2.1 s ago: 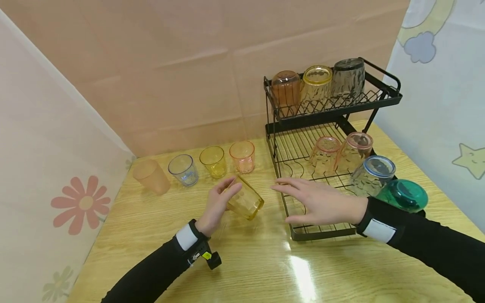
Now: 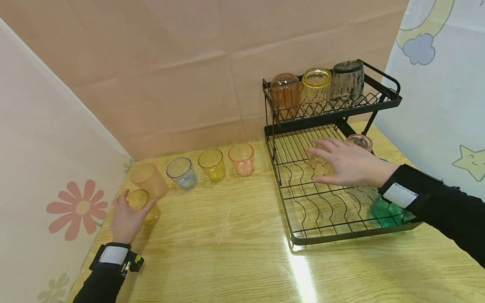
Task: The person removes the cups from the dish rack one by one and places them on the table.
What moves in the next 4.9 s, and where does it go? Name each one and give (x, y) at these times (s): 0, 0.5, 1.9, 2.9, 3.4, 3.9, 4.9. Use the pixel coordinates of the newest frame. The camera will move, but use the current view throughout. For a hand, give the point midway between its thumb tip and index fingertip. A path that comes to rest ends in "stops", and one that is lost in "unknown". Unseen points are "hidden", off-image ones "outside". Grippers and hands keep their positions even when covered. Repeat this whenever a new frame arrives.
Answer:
pink translucent cup: (323, 160) (323, 160) (324, 159) (320, 155) (307, 164) (279, 170) (256, 163)
left hand: (140, 197) (134, 189) (233, 164) unknown
right hand: (315, 164) (319, 153) (317, 150) (321, 141) (314, 148) (286, 153) (261, 150)

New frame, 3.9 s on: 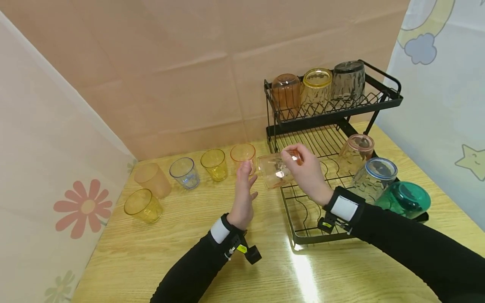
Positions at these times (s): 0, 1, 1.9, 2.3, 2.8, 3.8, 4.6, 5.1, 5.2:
pink translucent cup: (279, 168) (256, 162) (232, 192) (205, 195) (191, 194) (186, 195) stops
green translucent cup: (402, 203) (402, 203) (402, 203) (402, 203) (402, 203) (402, 203) (389, 201) stops
left hand: (249, 162) (242, 158) (226, 181) (203, 185) (190, 188) (185, 189) (210, 166) (251, 170) (256, 171)
right hand: (287, 152) (262, 150) (284, 211) (318, 200) (351, 188) (387, 191) (394, 202) (388, 200) (389, 199)

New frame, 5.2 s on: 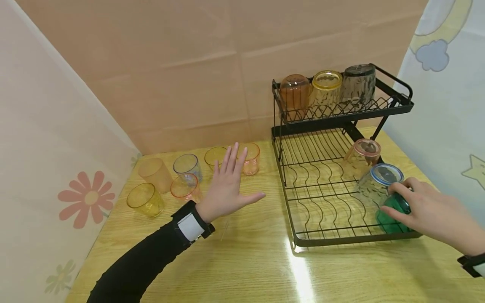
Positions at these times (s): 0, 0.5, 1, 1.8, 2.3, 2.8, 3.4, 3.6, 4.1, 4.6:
green translucent cup: (399, 210) (401, 205) (403, 199) (357, 188) (334, 176) (309, 165) (284, 167) (283, 167) (262, 183) (235, 190)
left hand: (259, 171) (277, 177) (296, 177) (324, 179) (310, 162) (280, 157) (269, 151) (267, 152) (256, 167) (239, 177)
right hand: (393, 206) (396, 197) (396, 186) (362, 175) (344, 160) (324, 150) (293, 159) (292, 159) (279, 191) (313, 217)

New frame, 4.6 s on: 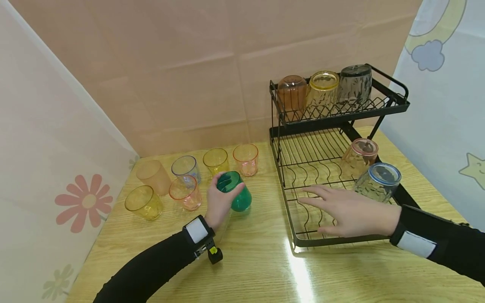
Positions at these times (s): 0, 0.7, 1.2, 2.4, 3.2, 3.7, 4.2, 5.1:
green translucent cup: (234, 191) (221, 188) stops
clear blue-tinted cup: (377, 184) (377, 184) (377, 184) (373, 184) (373, 185) (372, 183) (353, 174) (311, 167)
left hand: (238, 178) (226, 179) (224, 179) (264, 169) (297, 179) (314, 184) (323, 174) (288, 155)
right hand: (312, 216) (350, 191) (364, 176) (374, 170) (369, 181) (372, 176) (358, 162) (322, 153)

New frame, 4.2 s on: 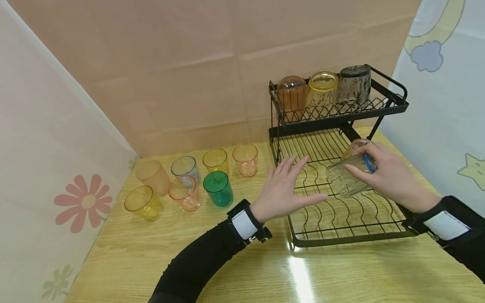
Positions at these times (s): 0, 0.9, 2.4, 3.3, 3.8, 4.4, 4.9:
clear blue-tinted cup: (351, 175) (310, 169) (276, 171) (263, 183) (260, 183) (256, 183) (253, 182)
left hand: (322, 175) (287, 155) (267, 160) (263, 168) (267, 172) (265, 174) (265, 168)
right hand: (357, 162) (321, 153) (284, 162) (309, 197) (339, 196) (363, 185) (374, 175)

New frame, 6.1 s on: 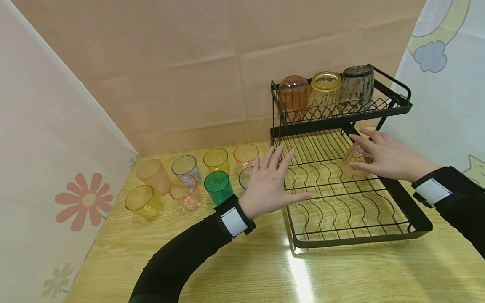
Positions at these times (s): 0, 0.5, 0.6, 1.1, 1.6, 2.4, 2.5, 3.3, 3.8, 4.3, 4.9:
pale pink translucent cup: (358, 160) (356, 161) (356, 161) (355, 160) (354, 159) (353, 152) (352, 153) (299, 164) (280, 162) (264, 171) (210, 215)
left hand: (308, 171) (322, 171) (323, 170) (327, 167) (327, 158) (315, 151) (313, 151) (277, 153) (267, 146) (253, 155) (203, 197)
right hand: (357, 150) (349, 145) (348, 146) (352, 152) (357, 148) (363, 136) (362, 138) (309, 148) (287, 148) (272, 167) (284, 204)

